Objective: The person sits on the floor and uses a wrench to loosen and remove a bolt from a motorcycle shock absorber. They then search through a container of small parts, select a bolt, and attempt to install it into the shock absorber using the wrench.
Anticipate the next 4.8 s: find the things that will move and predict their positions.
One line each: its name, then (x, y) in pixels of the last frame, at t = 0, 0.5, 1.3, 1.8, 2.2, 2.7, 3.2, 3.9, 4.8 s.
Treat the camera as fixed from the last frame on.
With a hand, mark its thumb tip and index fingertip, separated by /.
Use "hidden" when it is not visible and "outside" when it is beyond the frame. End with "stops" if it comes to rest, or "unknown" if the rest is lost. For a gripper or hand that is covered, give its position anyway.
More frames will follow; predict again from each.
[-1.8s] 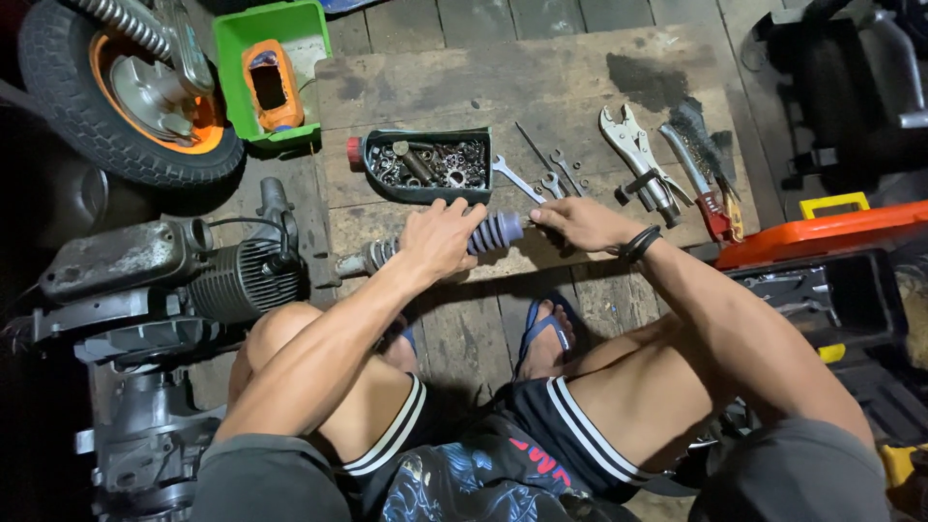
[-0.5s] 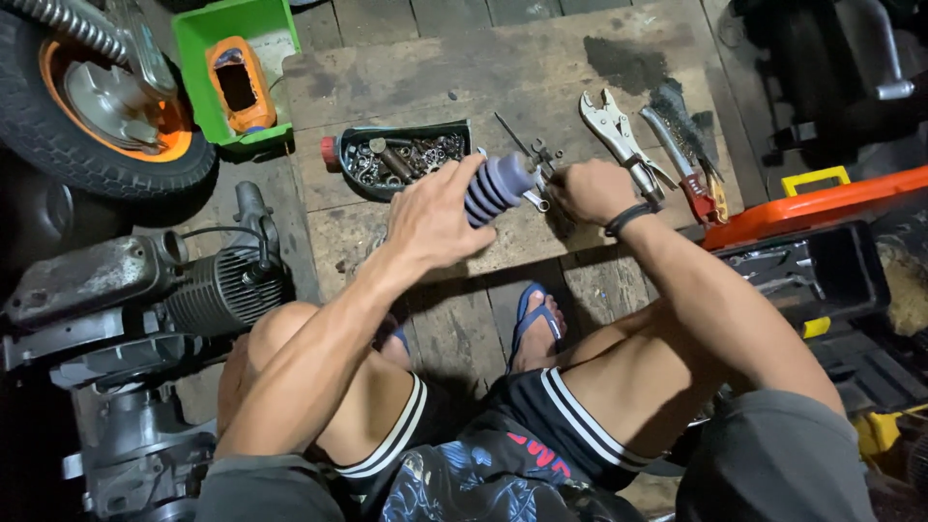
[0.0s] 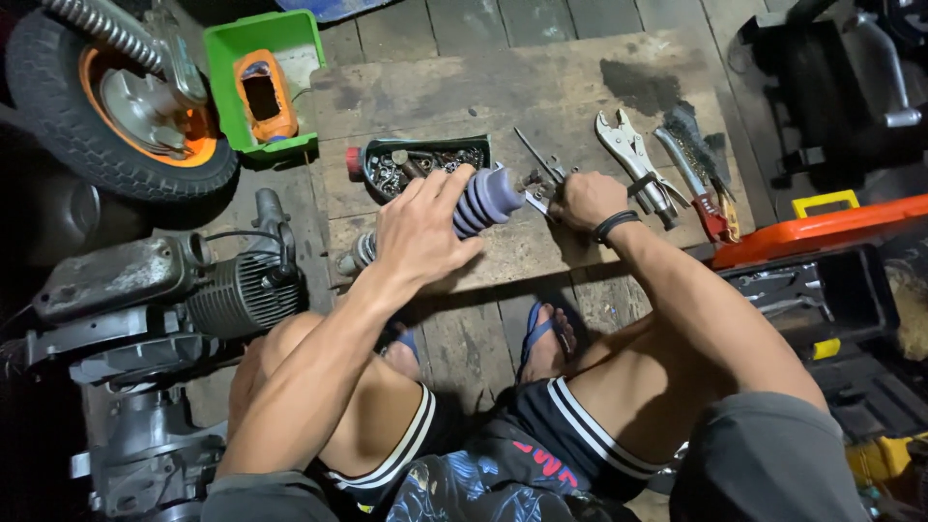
shock absorber with purple coil spring: (441, 222) (441, 221) (467, 256) (456, 232) (420, 214) (413, 230) (417, 241) (426, 213) (435, 259)
dark steel wrench: (551, 186) (578, 150) (569, 241) (560, 194) (537, 179) (533, 208) (552, 199) (541, 163) (557, 229)
left hand: (482, 240)/(468, 171) (472, 244)/(467, 180) (481, 291)/(510, 226) (484, 259)/(487, 196) (470, 228)/(448, 156) (459, 241)/(450, 181) (457, 230)/(485, 204) (466, 229)/(450, 163) (484, 296)/(499, 236)
right hand: (551, 208)/(578, 202) (578, 169)/(569, 142) (574, 245)/(544, 217) (560, 197)/(559, 170) (545, 212)/(556, 187) (518, 263)/(526, 250) (545, 102)/(552, 129) (552, 131)/(533, 123) (525, 178)/(519, 169)

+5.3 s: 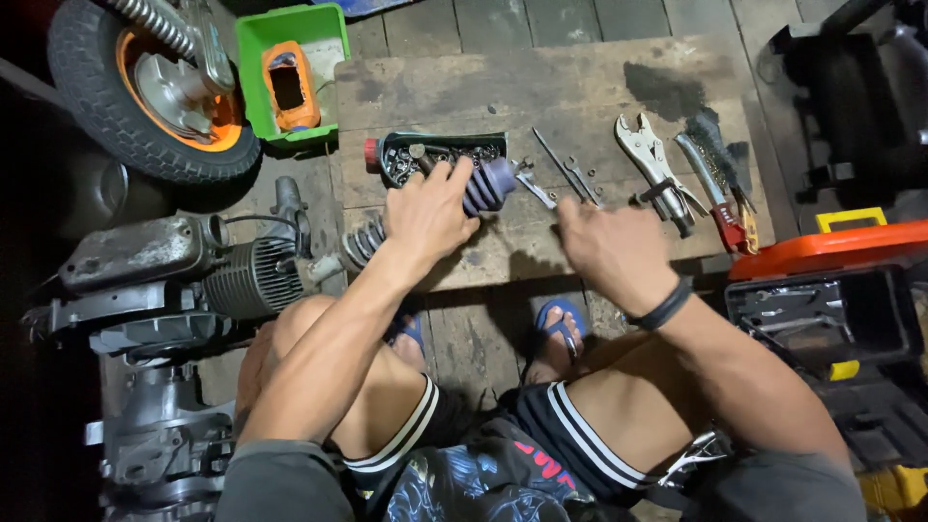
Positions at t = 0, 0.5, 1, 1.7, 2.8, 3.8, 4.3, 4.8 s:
shock absorber with purple coil spring: (420, 220) (435, 216) (432, 219) (437, 219) (439, 225) (440, 245) (442, 247) (439, 240)
dark steel wrench: (548, 196) (575, 171) (594, 161) (589, 170) (593, 177) (592, 178) (603, 164) (574, 170)
left hand: (478, 227)/(467, 166) (489, 232)/(487, 165) (484, 236)/(487, 172) (489, 238)/(492, 176) (485, 240)/(491, 183) (493, 264)/(503, 227) (499, 268)/(495, 222) (434, 206)/(437, 202)
right hand: (573, 227)/(577, 230) (578, 161)/(583, 181) (553, 174)/(586, 194) (566, 184)/(596, 201) (561, 211)/(578, 196) (585, 197)/(592, 178) (594, 177)/(602, 160) (568, 186)/(584, 176)

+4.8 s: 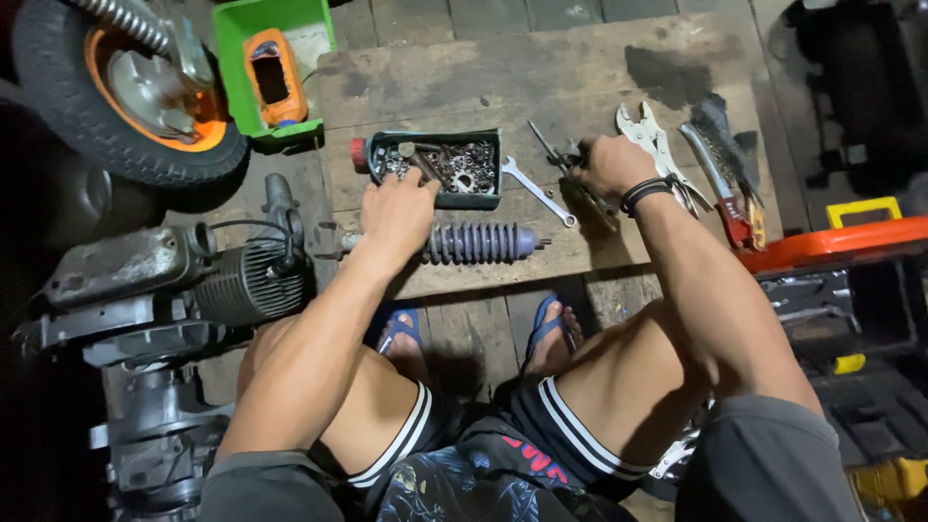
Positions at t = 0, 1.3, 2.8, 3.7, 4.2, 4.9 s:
dark steel wrench: (577, 157) (499, 137) hidden hidden hidden hidden
cut-open bottle of small parts with red cap: (432, 165) (432, 165) (446, 143) (433, 139) stops
left hand: (431, 199)/(433, 194) (416, 247)/(426, 196) (425, 225)/(447, 213) (424, 219)/(440, 210) stops
right hand: (570, 173)/(587, 162) (499, 154)/(497, 134) (511, 160)/(507, 151) (506, 135)/(502, 131) (474, 151)/(476, 152) (494, 119)/(499, 121)

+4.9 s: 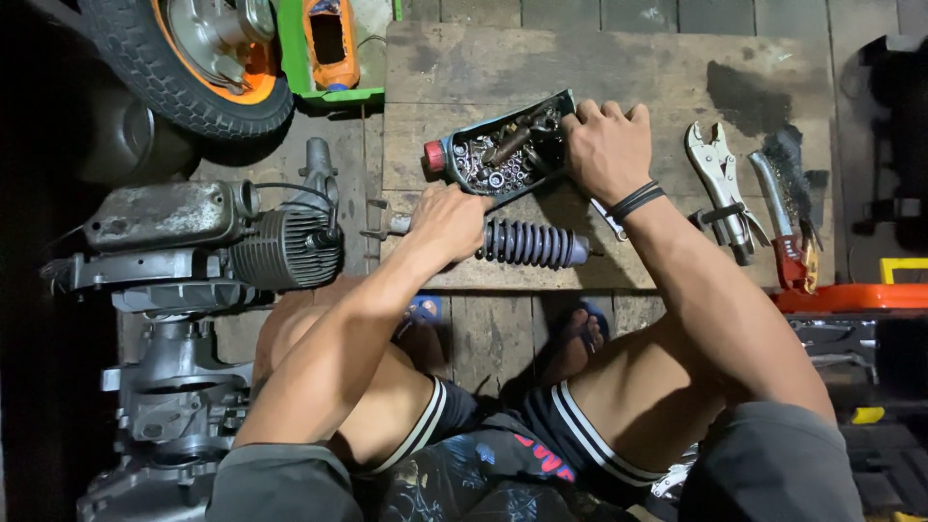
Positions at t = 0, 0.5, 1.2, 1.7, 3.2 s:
left hand: (480, 224)/(487, 219) (457, 217)/(497, 198) (477, 224)/(486, 220) (479, 228)/(491, 215) (517, 181)/(508, 155)
right hand: (569, 133)/(573, 136) (575, 130)/(592, 135) (525, 155)/(532, 163) (527, 151)/(529, 163) (531, 168)/(547, 177)

